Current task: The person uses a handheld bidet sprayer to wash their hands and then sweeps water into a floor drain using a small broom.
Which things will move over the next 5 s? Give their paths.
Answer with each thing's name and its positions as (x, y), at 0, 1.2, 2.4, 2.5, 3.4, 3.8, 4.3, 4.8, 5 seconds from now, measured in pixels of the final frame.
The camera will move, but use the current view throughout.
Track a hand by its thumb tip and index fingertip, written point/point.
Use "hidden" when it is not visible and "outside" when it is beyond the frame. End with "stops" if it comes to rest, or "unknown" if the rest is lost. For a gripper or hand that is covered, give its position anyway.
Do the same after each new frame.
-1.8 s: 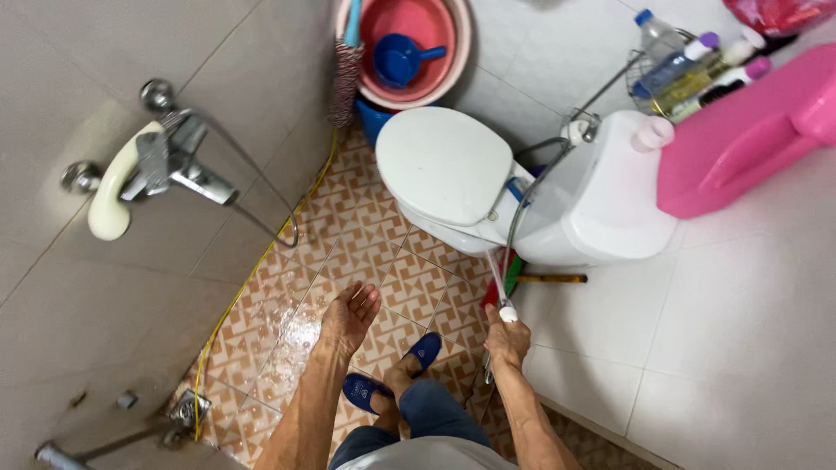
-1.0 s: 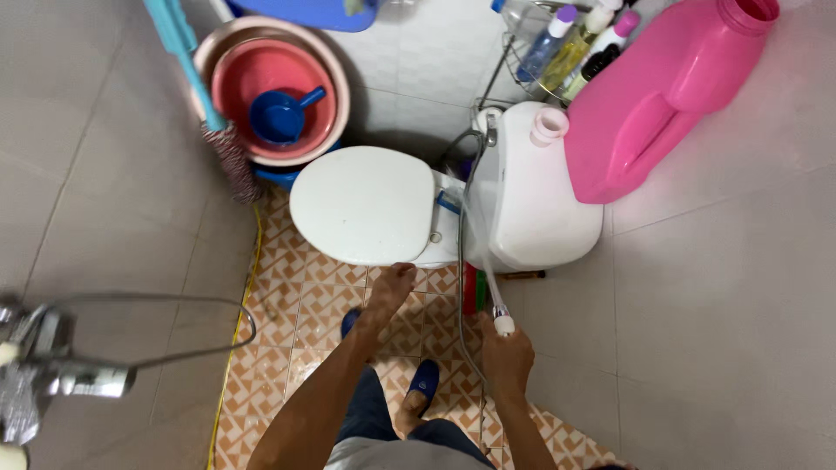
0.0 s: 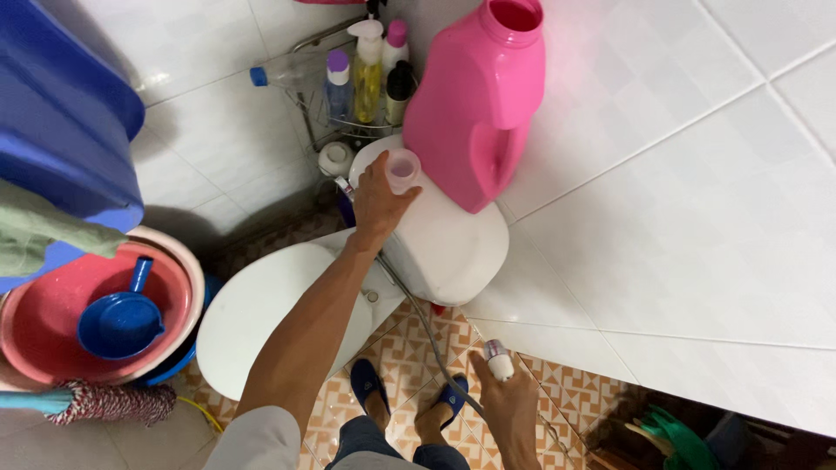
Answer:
white handheld bidet sprayer: (499, 362) (516, 369) (565, 345) (565, 347) (673, 446) (590, 414) (664, 426) (615, 366) (704, 371)
left hand: (418, 191)/(386, 150) (469, 252)/(458, 214) (558, 251)/(570, 207) (565, 246)/(579, 204) (650, 294)/(636, 237) (577, 317)/(581, 269) (613, 266)/(618, 224) (564, 261)/(566, 236) (598, 249)/(600, 223)
right hand: (477, 355)/(482, 380) (500, 359)/(502, 375) (547, 329)/(544, 345) (549, 331)/(544, 347) (661, 416)/(643, 426) (579, 396)/(568, 409) (647, 405)/(629, 417) (601, 349)/(601, 350) (683, 343)/(668, 356)

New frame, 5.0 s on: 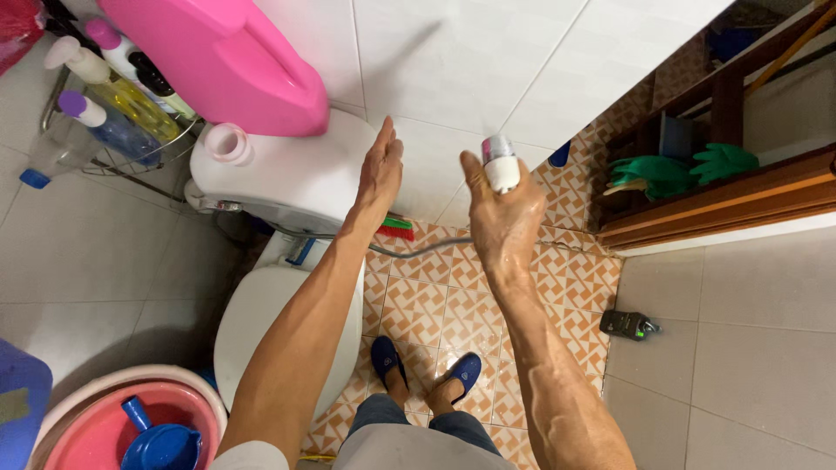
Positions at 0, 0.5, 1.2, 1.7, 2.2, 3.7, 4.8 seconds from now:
white handheld bidet sprayer: (500, 167) (439, 195) (451, 255) (447, 281) (475, 347) outside outside
left hand: (396, 143)/(387, 121) (399, 127)/(408, 127) (406, 221)/(407, 213) (400, 278)/(404, 271) (421, 346)/(423, 335) outside outside
right hand: (465, 162)/(477, 178) (412, 196)/(432, 197) (438, 266)/(456, 265) (441, 293)/(455, 284) (478, 368)/(489, 348) outside outside

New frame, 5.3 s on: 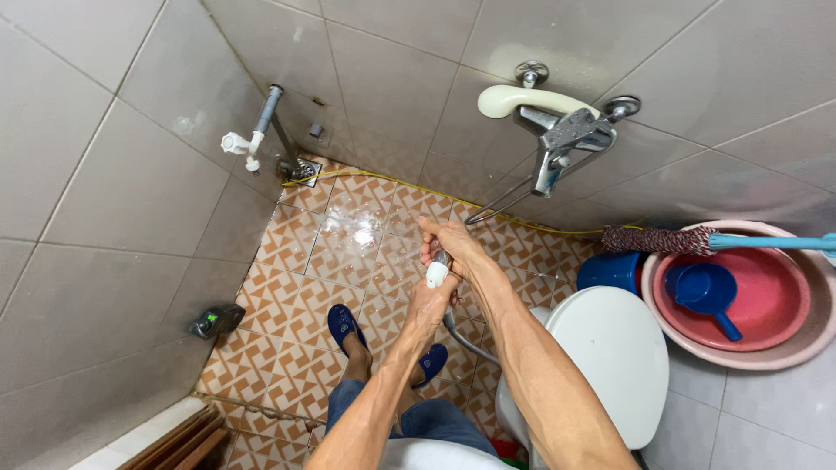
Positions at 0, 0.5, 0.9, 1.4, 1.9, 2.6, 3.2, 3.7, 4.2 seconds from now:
white handheld bidet sprayer: (436, 272) (470, 215) (472, 160) hidden hidden hidden (497, 154) (524, 197) (562, 207)
cream shower head: (520, 99) (520, 99) (520, 99) (520, 99) (520, 99) (534, 63) (601, 73) (559, 265) (578, 374)
chrome faucet lever: (568, 132) (568, 132) (577, 117) (594, 109) stops
left hand: (457, 275)/(457, 288) (491, 214)/(481, 232) (485, 158)/(473, 161) (495, 136)/(497, 132) (500, 136)/(493, 140) (503, 145)/(499, 134) (503, 141)/(493, 149) (529, 191)/(524, 188) (568, 204)/(565, 196)
right hand: (421, 219)/(427, 237) (533, 175)/(525, 175) (590, 109)/(573, 117) (518, 131)/(515, 132) (518, 156)/(504, 161) (547, 63)/(560, 53) (635, 91)/(628, 71) (534, 279)/(544, 279) (562, 385)/(588, 383)

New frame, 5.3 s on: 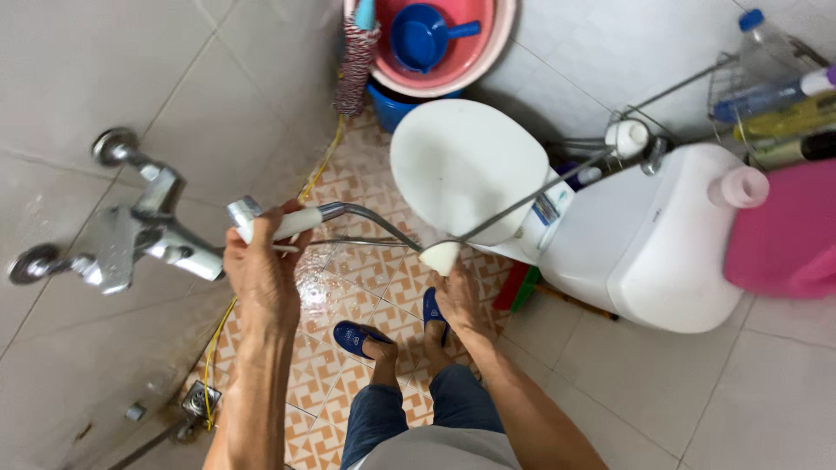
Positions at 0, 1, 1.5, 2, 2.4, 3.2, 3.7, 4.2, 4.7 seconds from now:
white handheld bidet sprayer: (274, 225) (258, 276) (191, 288) (253, 262) (274, 262) (314, 263) (303, 254) (313, 213) (514, 158)
cream shower head: (440, 258) (386, 287) (537, 245) (287, 271) (154, 295) (75, 238) (99, 251) stops
chrome faucet lever: (115, 249) (115, 249) (115, 249) (115, 249) (118, 229) (138, 230) (150, 230) stops
left hand: (275, 213)/(264, 212) (252, 266)/(264, 265) (207, 265)/(204, 259) (221, 265)/(229, 263) (223, 271)/(230, 270) (236, 299)/(240, 298) (240, 270)/(242, 276) (275, 243)/(276, 244) (544, 216)/(534, 149)
right hand: (436, 273)/(443, 260) (402, 279)/(388, 286) (525, 243)/(517, 244) (321, 284)/(315, 253) (202, 287)/(118, 243) (122, 217)/(70, 214) (258, 279)/(238, 258) (384, 217)/(358, 228) (565, 103)/(555, 104)

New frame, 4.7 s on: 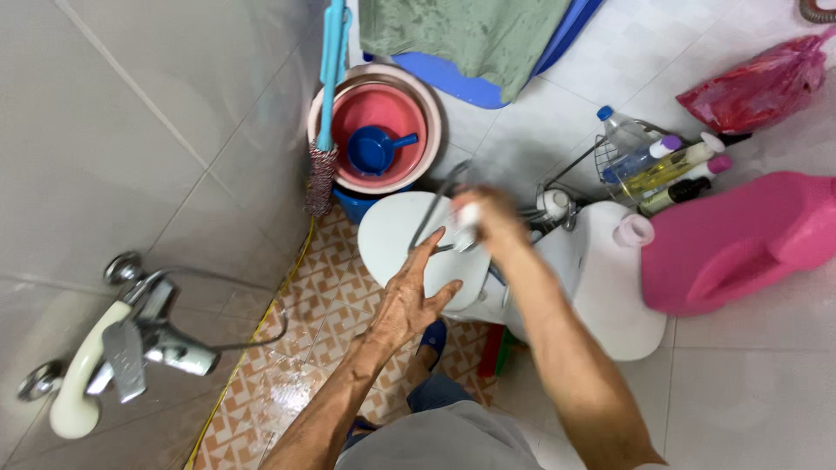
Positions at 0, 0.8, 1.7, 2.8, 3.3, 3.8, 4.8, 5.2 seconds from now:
white handheld bidet sprayer: (468, 225) (541, 193) (587, 140) (619, 128) (619, 128) hidden hidden hidden
small red and green broom: (498, 351) (498, 351) (498, 351) (498, 351) (498, 351) (497, 327) (440, 344) (372, 299)
left hand: (456, 287)/(435, 233) (587, 164)/(585, 127) (710, 38)/(688, 40) (600, 150)/(597, 134) (515, 202)/(499, 184) (459, 321)/(446, 307) (421, 356)/(413, 343) (402, 370)/(394, 363)
right hand: (466, 189)/(460, 190) (611, 114)/(595, 122) (711, 83)/(692, 95) (621, 152)/(630, 147) (561, 326)/(567, 314) (571, 347)/(573, 330) (463, 378)/(468, 362) (418, 330)/(415, 324)

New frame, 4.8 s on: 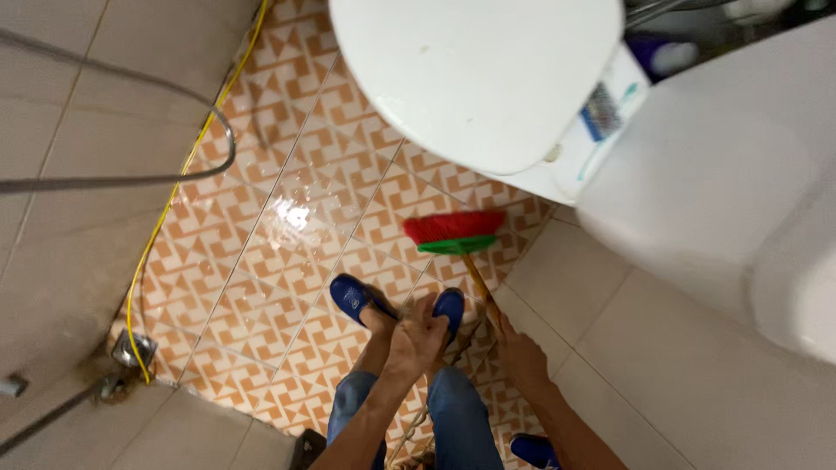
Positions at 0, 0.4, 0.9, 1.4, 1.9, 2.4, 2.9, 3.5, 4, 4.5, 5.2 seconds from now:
small red and green broom: (457, 242) (323, 218) (286, 234) (452, 284) (523, 302) (382, 313) (217, 392) (166, 241) (87, 99) (178, 143) (59, 225)
left hand: (443, 313)/(433, 288) (413, 327)/(401, 308) (403, 322)/(392, 303) (429, 321)/(422, 302) (458, 346)/(447, 326) (426, 347)/(422, 328) (434, 353)/(426, 337) (362, 302)/(355, 284) (324, 263)/(319, 257) (352, 240)/(347, 236) (300, 260)/(304, 253)
right hand: (498, 335)/(506, 311) (441, 263)/(436, 248) (438, 260)/(438, 251) (497, 354)/(508, 337) (535, 347)/(544, 332) (451, 298)/(455, 290) (415, 377)/(411, 358) (403, 282)/(405, 261) (338, 170)/(363, 186) (433, 249)/(428, 230) (396, 281)/(384, 254)

